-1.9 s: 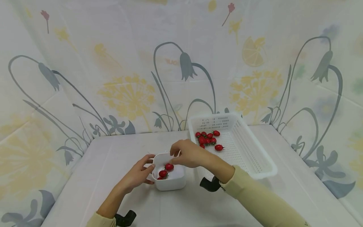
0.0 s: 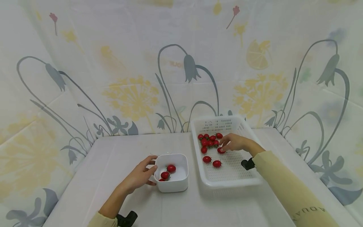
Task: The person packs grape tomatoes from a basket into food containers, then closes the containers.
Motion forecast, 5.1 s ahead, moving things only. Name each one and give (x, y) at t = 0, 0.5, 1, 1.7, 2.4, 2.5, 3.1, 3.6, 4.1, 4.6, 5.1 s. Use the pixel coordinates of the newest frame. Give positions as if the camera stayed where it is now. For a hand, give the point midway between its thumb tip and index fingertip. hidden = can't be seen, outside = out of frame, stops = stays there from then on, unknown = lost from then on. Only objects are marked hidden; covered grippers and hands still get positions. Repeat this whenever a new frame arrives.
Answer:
red grape tomato: (221, 150) (221, 151) (222, 153) (214, 150) (212, 145) (212, 145) (211, 144) (204, 143) (194, 147) (181, 155) (171, 162)
right hand: (221, 148) (222, 150) (222, 153) (215, 150) (213, 145) (213, 144) (211, 144) (206, 144) (196, 147) (184, 155) (173, 163)

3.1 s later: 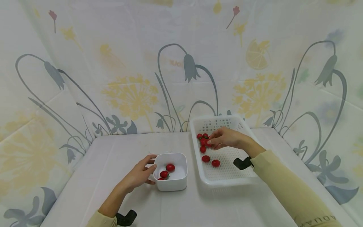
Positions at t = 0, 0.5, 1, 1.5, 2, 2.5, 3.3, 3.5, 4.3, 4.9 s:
red grape tomato: (210, 144) (203, 143) (193, 146) (181, 154) (170, 161) (163, 166) (163, 168) stops
right hand: (210, 143) (205, 143) (195, 146) (184, 154) (172, 162) (165, 165) (165, 168) (165, 169) (163, 168) (165, 164)

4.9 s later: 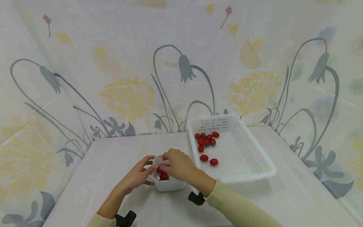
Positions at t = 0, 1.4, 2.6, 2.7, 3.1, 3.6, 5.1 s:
red grape tomato: (216, 134) (216, 134) (216, 134) (216, 134) (216, 137) (215, 142) (210, 140)
right hand: (163, 164) (207, 132) (217, 131) (217, 132) (217, 136) (217, 142) (211, 139)

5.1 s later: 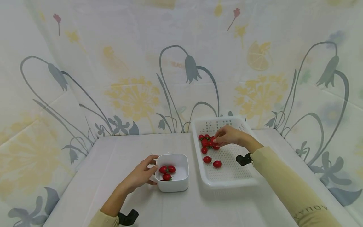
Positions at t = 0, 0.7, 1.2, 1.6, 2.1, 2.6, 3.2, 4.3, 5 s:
red grape tomato: (215, 141) (213, 144) (209, 145) (201, 148) (192, 151) (179, 161) (169, 171) (164, 176) (164, 177)
right hand: (215, 140) (212, 142) (209, 144) (202, 148) (193, 151) (179, 160) (169, 171) (165, 176) (169, 171)

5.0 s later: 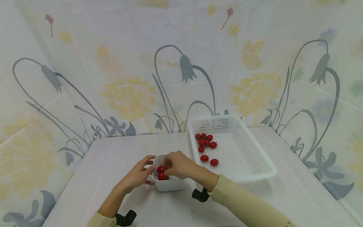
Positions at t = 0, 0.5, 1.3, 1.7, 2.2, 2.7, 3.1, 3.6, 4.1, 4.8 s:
right hand: (166, 170) (180, 160) (205, 143) (216, 137) (221, 138) (220, 140) (217, 143) (214, 144) (211, 146) (211, 139)

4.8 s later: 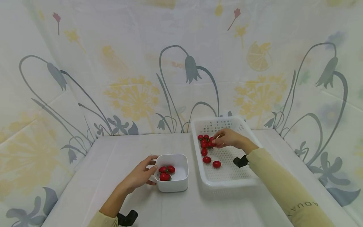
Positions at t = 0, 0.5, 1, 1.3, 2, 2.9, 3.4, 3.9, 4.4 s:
red grape tomato: (214, 143) (214, 141) (211, 140) (209, 139) (202, 143) (187, 152) (180, 158) (175, 164) (169, 171)
right hand: (214, 141) (213, 138) (211, 138) (208, 138) (201, 141) (187, 151) (180, 156) (175, 162) (167, 169)

